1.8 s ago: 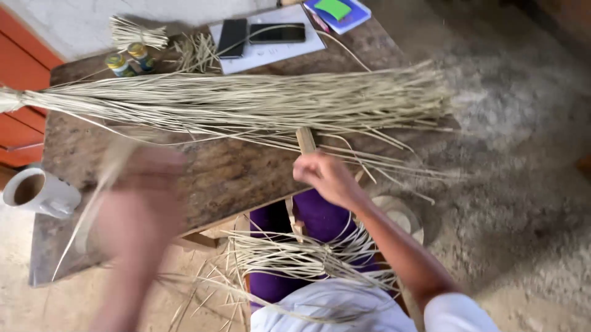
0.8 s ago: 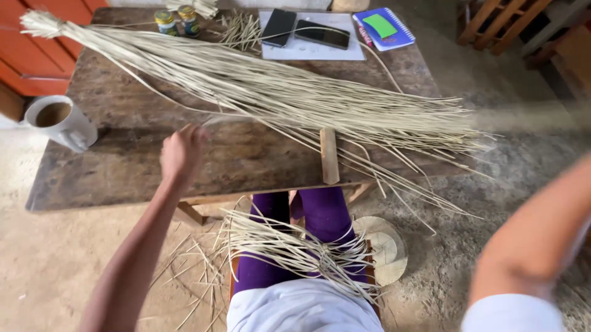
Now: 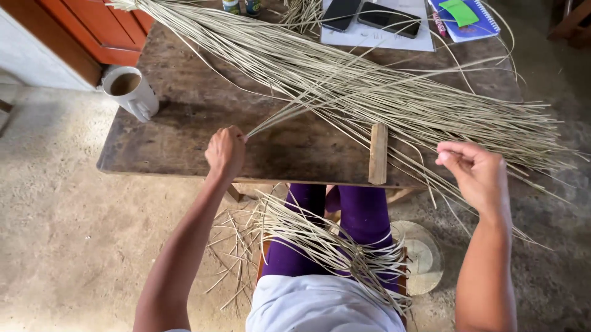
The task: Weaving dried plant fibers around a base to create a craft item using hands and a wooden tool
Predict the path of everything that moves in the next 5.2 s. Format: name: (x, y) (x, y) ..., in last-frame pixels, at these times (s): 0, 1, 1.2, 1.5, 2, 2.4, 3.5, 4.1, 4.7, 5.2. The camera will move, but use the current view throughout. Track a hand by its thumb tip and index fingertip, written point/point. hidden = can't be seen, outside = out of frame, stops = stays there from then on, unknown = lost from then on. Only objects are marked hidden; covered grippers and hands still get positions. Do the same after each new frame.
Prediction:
split palm leaf strip: (300, 103) (298, 116) stops
single long palm fiber strand: (443, 160) (350, 219) (350, 218) (346, 203) (378, 228) (390, 246) (405, 228) (435, 222) (399, 192) (391, 200)
left hand: (241, 138)/(244, 143) (322, 267)/(322, 250) (333, 263)/(343, 243) (330, 243)/(338, 243) (342, 255)/(354, 253) (345, 264)/(352, 265) unknown
right hand: (440, 157)/(439, 146) (336, 242)/(339, 242) (355, 269)/(350, 258) (449, 282)/(436, 284) (373, 253)/(372, 243) (373, 251)/(367, 260) (417, 211)/(410, 211) (528, 190)/(529, 189) (494, 211)/(496, 208) (373, 239)/(370, 237)

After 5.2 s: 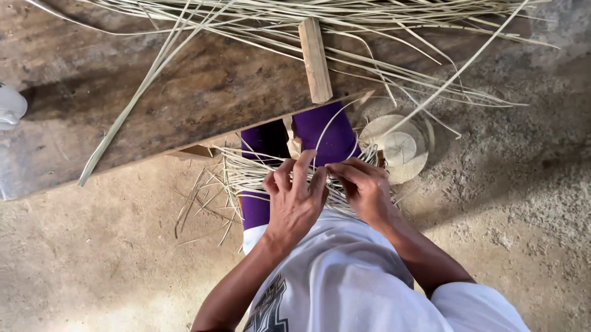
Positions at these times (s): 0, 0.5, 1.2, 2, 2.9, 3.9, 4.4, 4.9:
single long palm fiber strand: (334, 120) (348, 142) (344, 141) (398, 146) (364, 146) (351, 156) (356, 153) (357, 153)
left hand: (320, 175)/(319, 175) (232, 200)/(234, 201) (189, 228)/(184, 206) (323, 202)/(319, 210) (319, 192)/(319, 192) (312, 197)/(312, 198) (314, 193)/(310, 193) (313, 192)/(312, 190)
right hand: (327, 171)/(323, 170) (335, 183)/(333, 190) (329, 184)/(334, 198) (435, 131)/(433, 136) (325, 179)/(326, 180) (321, 199)/(319, 200) (333, 192)/(328, 193) (332, 195)/(327, 196)

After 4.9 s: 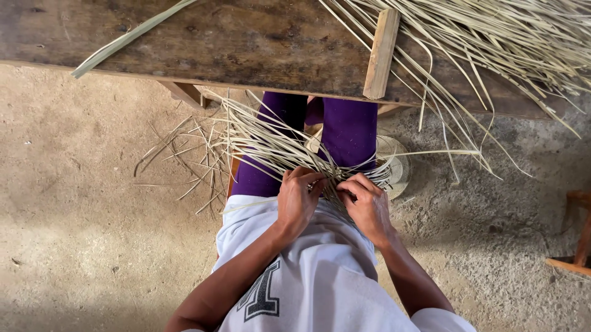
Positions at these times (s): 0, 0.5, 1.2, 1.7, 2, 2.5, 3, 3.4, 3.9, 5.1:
single long palm fiber strand: (383, 159) (382, 157) (357, 142) (354, 160) (353, 188) (344, 182) (336, 165) (349, 178) (350, 219) (346, 191)
left hand: (325, 180)/(324, 179) (329, 185)/(329, 184) (332, 187)/(329, 183) (332, 188)/(337, 188) (329, 191)/(338, 186) (334, 186)/(336, 185) (331, 188)/(327, 189) (338, 191)/(338, 191) (338, 187)/(335, 193) (330, 186)/(321, 198)
right hand: (341, 190)/(338, 189) (348, 192)/(346, 188) (361, 189)/(356, 174) (341, 190)/(341, 189) (341, 205)/(340, 204) (345, 196)/(346, 194) (330, 176)/(338, 173) (338, 184)/(344, 193) (343, 198)/(349, 202) (336, 206)/(335, 202)

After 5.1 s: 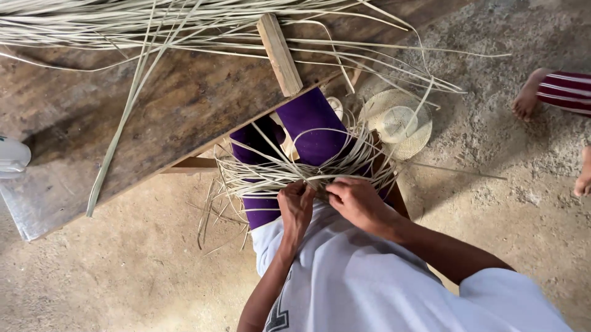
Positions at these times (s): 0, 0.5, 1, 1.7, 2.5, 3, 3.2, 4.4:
single long palm fiber strand: (332, 177) (330, 194) (325, 215) (326, 213) (156, 139) (185, 119) stops
partly woven fiber piece with loose ends: (316, 181) (314, 174) (322, 171) (321, 171) (315, 176) (314, 173) (313, 174) (320, 165)
left hand: (313, 182)/(314, 195) (312, 171)/(309, 173) (324, 170)/(318, 177) (323, 169)/(318, 173) (126, 149)/(109, 151) (305, 179)/(306, 181) (301, 171)/(304, 176) (306, 169)/(306, 178)
right hand: (330, 196)/(328, 193) (332, 172)/(317, 174) (330, 188)/(333, 186) (319, 194)/(332, 195) (322, 192)/(327, 192) (325, 192)/(324, 188) (325, 192)/(323, 188) (475, 214)/(476, 213)

